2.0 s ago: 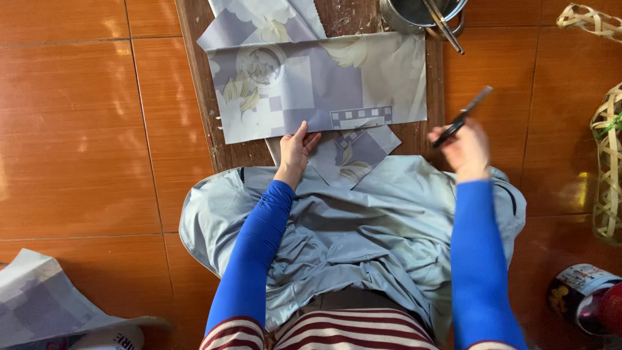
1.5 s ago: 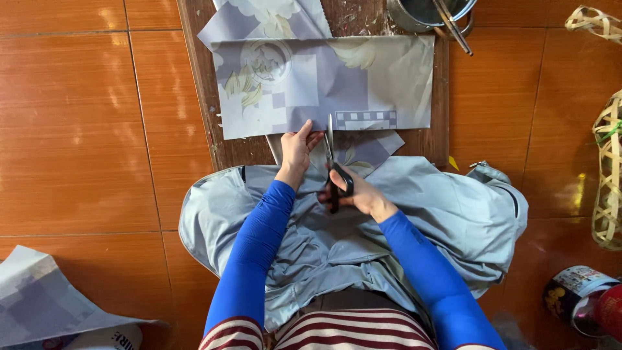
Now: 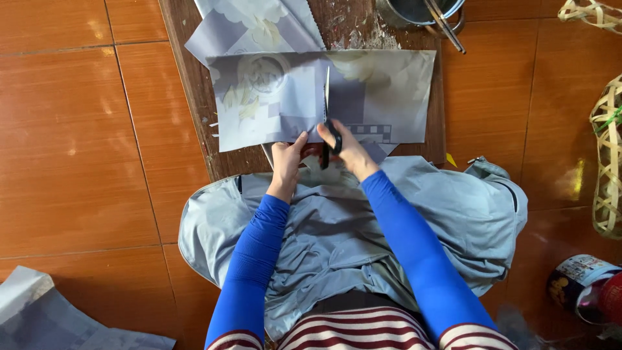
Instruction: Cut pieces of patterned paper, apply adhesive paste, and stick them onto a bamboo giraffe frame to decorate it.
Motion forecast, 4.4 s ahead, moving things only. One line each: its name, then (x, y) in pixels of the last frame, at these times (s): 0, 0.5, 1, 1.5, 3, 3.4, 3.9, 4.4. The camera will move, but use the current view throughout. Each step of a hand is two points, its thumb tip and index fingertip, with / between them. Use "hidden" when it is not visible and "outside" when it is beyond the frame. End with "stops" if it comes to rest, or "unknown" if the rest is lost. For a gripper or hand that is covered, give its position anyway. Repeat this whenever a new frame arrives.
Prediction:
black-handled scissors: (328, 124) (329, 106) (348, 109) (423, 88) (428, 126) stops
lilac paper with round motif: (319, 99) (316, 100) (287, 106) (374, 76) (328, 131) (315, 143) (324, 150) (340, 151)
left hand: (304, 132)/(306, 131) (303, 137)/(307, 136) (329, 149)/(331, 147) (307, 114)/(305, 110) (288, 137)/(289, 116) (279, 136)/(278, 111) (274, 139)/(270, 110) (297, 146)/(304, 133)
right hand: (320, 127)/(320, 127) (314, 110)/(317, 109) (333, 124)/(340, 100) (417, 108)/(426, 89) (383, 112)/(372, 118) (368, 146)/(360, 140) (367, 156)/(340, 163) (380, 141)/(374, 127)

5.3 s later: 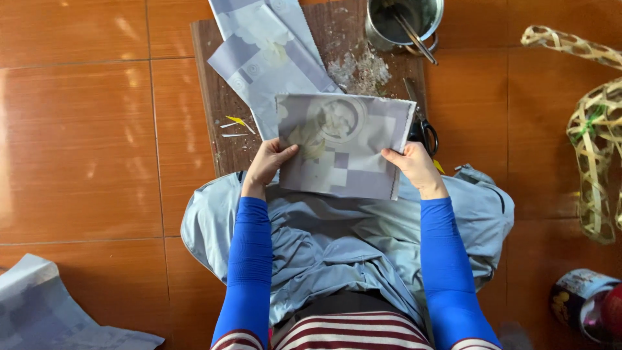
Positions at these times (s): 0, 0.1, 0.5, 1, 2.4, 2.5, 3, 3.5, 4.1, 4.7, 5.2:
black-handled scissors: (420, 122) (420, 122) (420, 122) (420, 122) (426, 112) (427, 111) (374, 186) (369, 193) (356, 195) (362, 206) (347, 187)
lilac paper with round motif: (342, 146) (343, 144) (343, 146) (359, 172) (304, 102) (304, 103) (323, 116) (343, 133) (334, 127) (333, 149) (344, 150)
left hand: (296, 148)/(299, 147) (295, 148)/(298, 147) (293, 150)/(296, 145) (287, 186)/(297, 177) (311, 132)/(312, 131) (311, 133)/(312, 132) (307, 152)/(309, 146) (312, 166)/(312, 157) (326, 165)/(326, 161) (336, 173)/(337, 169) (327, 157)/(330, 155)
right hand: (383, 152)/(383, 158) (383, 151)/(383, 158) (385, 154)/(381, 149) (419, 153)/(401, 153) (425, 136)/(437, 111) (428, 133)/(440, 108) (366, 220)/(364, 167) (365, 222)/(362, 182) (338, 208)/(333, 186) (342, 202)/(337, 179) (338, 190)/(340, 199)

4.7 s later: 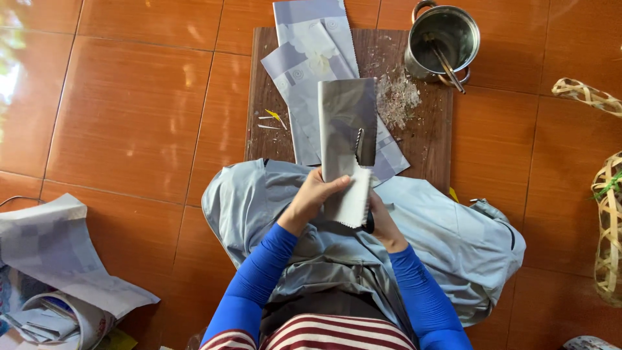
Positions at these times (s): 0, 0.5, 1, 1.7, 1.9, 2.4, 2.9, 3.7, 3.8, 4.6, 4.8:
black-handled scissors: (367, 216) (357, 195) (358, 184) (372, 181) (416, 151) stops
lilac paper with round motif: (346, 151) (358, 158) (364, 155) (343, 131) (341, 121) (351, 153) (492, 149) (540, 150) stops
small paper scraps: hidden hidden hidden hidden (378, 124) (378, 124) (378, 124) (366, 116) (359, 122) (377, 125) (358, 143)
left hand: (347, 177)/(349, 175) (343, 166)/(346, 165) (344, 163)/(343, 166) (329, 152)/(329, 162) (320, 150)/(325, 150) (332, 158)/(336, 153) (329, 154)/(335, 149) (300, 151)/(301, 148) (303, 152)/(303, 150) (307, 147)/(305, 142) (312, 151)/(315, 147)
right hand: (349, 207)/(348, 186) (347, 196)/(348, 206) (348, 183)/(348, 178) (365, 174)/(370, 171) (405, 163)/(427, 149) (417, 150)/(393, 152) (515, 188)/(512, 181) (351, 158)/(356, 135) (352, 158)/(357, 141) (362, 140)/(365, 139) (335, 156)/(336, 152)

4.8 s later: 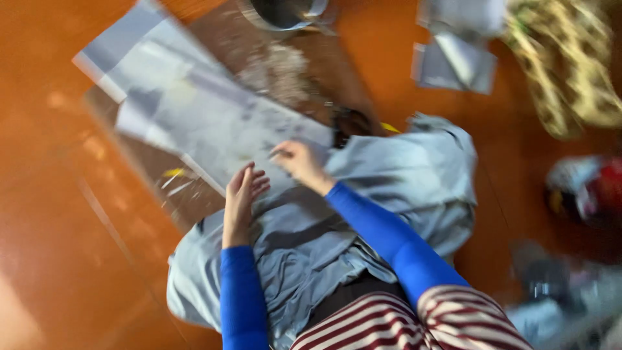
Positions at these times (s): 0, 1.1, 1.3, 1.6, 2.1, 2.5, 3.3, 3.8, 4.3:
black-handled scissors: (344, 119) (344, 119) (344, 119) (344, 119) (344, 119) (341, 115) (343, 140) (276, 183) (275, 178)
lilac paper with filmstrip pattern: (224, 126) (224, 126) (224, 126) (224, 126) (202, 137) (172, 149) (204, 140) (211, 144) (220, 143)
small paper scraps: (278, 154) (417, 116) (516, 138) (530, 180) (522, 172) stops
left hand: (250, 170)/(251, 163) (258, 175)/(259, 165) (239, 165)/(233, 158) (244, 157)/(241, 154) (256, 154)/(253, 149) (241, 155)/(238, 150) (246, 147)/(253, 148) (258, 150)/(259, 149) (266, 153)/(267, 151)
right hand: (275, 159)/(274, 154) (418, 123)/(415, 124) (523, 130)/(522, 126) (538, 159)/(555, 161) (375, 136)/(376, 122) (351, 134)/(352, 120) (348, 160)/(344, 130) (271, 185)/(278, 191) (270, 178)/(275, 185)

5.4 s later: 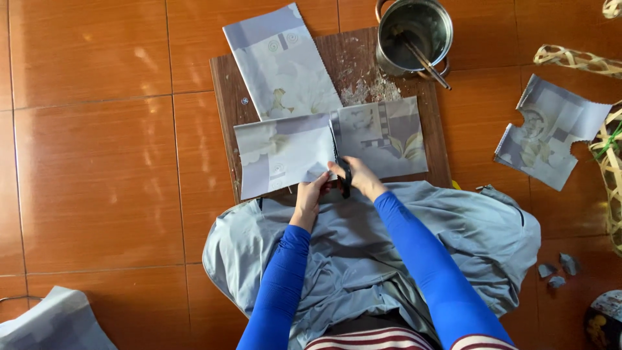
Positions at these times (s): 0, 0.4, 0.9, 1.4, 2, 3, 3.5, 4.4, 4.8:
black-handled scissors: (339, 163) (335, 150) (407, 131) (405, 125) (442, 139) (439, 143) (447, 143) (462, 139) (452, 149)
lilac paper with filmstrip pattern: (316, 146) (313, 148) (364, 144) (367, 135) (386, 133) (407, 122) stops
large folded lilac floral paper: (282, 70) (282, 70) (282, 70) (282, 70) (282, 70) (286, 86) (295, 118) (269, 106) (284, 103)
left hand: (326, 173)/(326, 170) (327, 173)/(328, 171) (350, 199)/(352, 205) (344, 154)/(338, 156) (371, 174)/(374, 176) (297, 147)/(300, 144) (308, 169)/(283, 141) (304, 161)/(295, 146) (310, 162)/(303, 148)
right hand: (328, 162)/(333, 168) (322, 155)/(329, 154) (417, 146)/(414, 126) (414, 139)/(422, 120) (429, 154)/(448, 139) (423, 164)/(438, 148) (430, 167)/(446, 147) (439, 165)/(456, 147) (433, 170)/(451, 153)

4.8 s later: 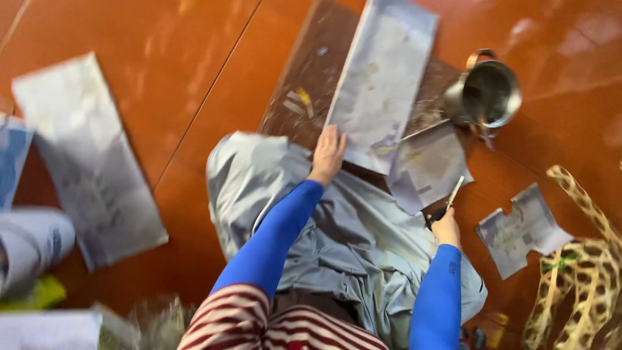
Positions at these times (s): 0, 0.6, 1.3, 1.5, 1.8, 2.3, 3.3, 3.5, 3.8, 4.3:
black-handled scissors: (445, 206) (456, 217) (345, 186) (342, 166) (338, 169) (344, 162) (349, 131) (345, 132) (351, 115) (354, 105)
large folded lilac floral paper: (381, 83) (350, 69) (341, 67) (342, 69) (344, 71) (355, 70) stops
left hand: (340, 147)/(342, 131) (305, 128)/(314, 125) (327, 126)/(327, 124) (327, 127)/(326, 127) (328, 127)/(326, 126) (328, 127)/(323, 123) stops
right hand: (428, 214)/(448, 209) (446, 223)/(458, 221) (348, 186)/(335, 184) (341, 166)/(330, 172) (332, 173)/(327, 172) (342, 164)/(333, 161) (349, 123)/(337, 135) (341, 124)/(336, 137) (347, 108)/(340, 120) (348, 95)/(345, 109)

